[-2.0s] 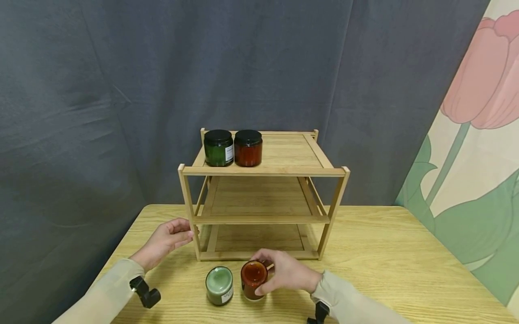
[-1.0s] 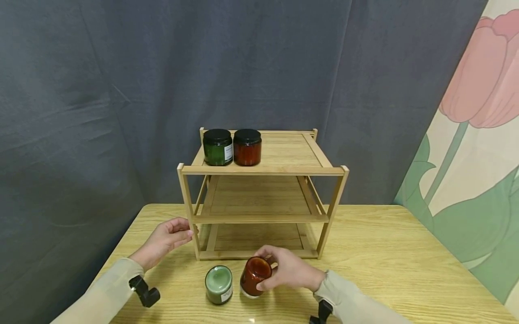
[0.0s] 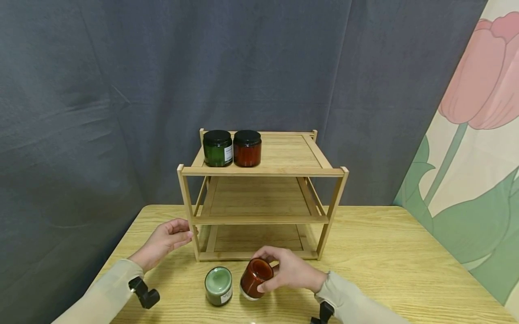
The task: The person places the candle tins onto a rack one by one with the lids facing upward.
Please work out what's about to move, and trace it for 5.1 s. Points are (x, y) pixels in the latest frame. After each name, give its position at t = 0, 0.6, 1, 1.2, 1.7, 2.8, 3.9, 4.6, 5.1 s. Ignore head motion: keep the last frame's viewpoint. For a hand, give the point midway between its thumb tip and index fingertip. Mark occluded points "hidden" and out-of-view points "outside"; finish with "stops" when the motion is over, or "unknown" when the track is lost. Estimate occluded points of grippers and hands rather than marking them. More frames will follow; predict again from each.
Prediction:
amber candle jar with silver lid: (256, 278) (255, 277) (255, 275) (256, 275) (255, 277) (254, 272) (256, 268) stops
right hand: (261, 275) (262, 273) (260, 270) (261, 272) (262, 273) (267, 271) stops

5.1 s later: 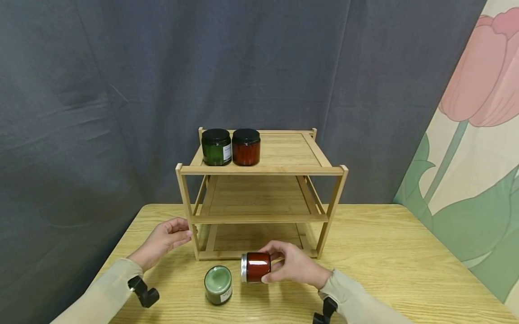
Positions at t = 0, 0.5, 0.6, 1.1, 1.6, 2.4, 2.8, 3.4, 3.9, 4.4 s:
amber candle jar with silver lid: (256, 267) (258, 264) (257, 264) (258, 260) stops

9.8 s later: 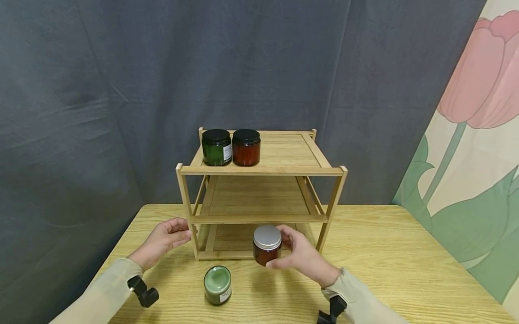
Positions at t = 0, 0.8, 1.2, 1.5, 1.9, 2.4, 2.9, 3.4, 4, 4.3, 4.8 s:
amber candle jar with silver lid: (267, 246) (281, 224) (285, 205) (285, 187) (285, 161) (285, 144) (280, 142) (279, 143) (277, 144) stops
right hand: (274, 248) (287, 226) (289, 208) (289, 190) (289, 166) (289, 150) (285, 148) (283, 147) (282, 148) (280, 149) (278, 152)

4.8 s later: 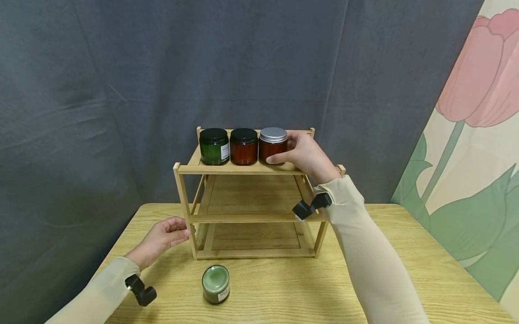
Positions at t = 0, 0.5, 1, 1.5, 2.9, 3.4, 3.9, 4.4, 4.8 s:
right hand: (276, 151) (276, 154) (277, 154) (286, 143) (283, 171) (252, 209) (231, 240) (228, 261) (224, 274)

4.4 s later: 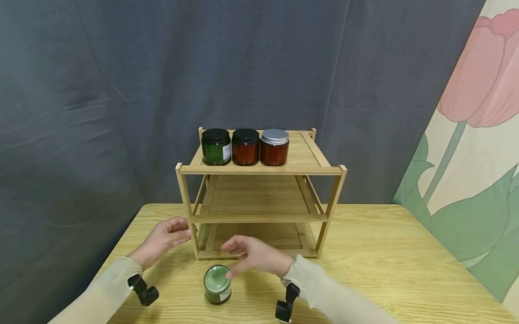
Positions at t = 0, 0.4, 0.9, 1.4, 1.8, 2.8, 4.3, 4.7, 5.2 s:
green candle jar with black lid: (217, 284) (217, 284) (217, 284) (217, 284) (218, 284) (225, 273) (243, 267) stops
right hand: (230, 261) (226, 274) (223, 280) (223, 283) (222, 283) (229, 273) (248, 264) stops

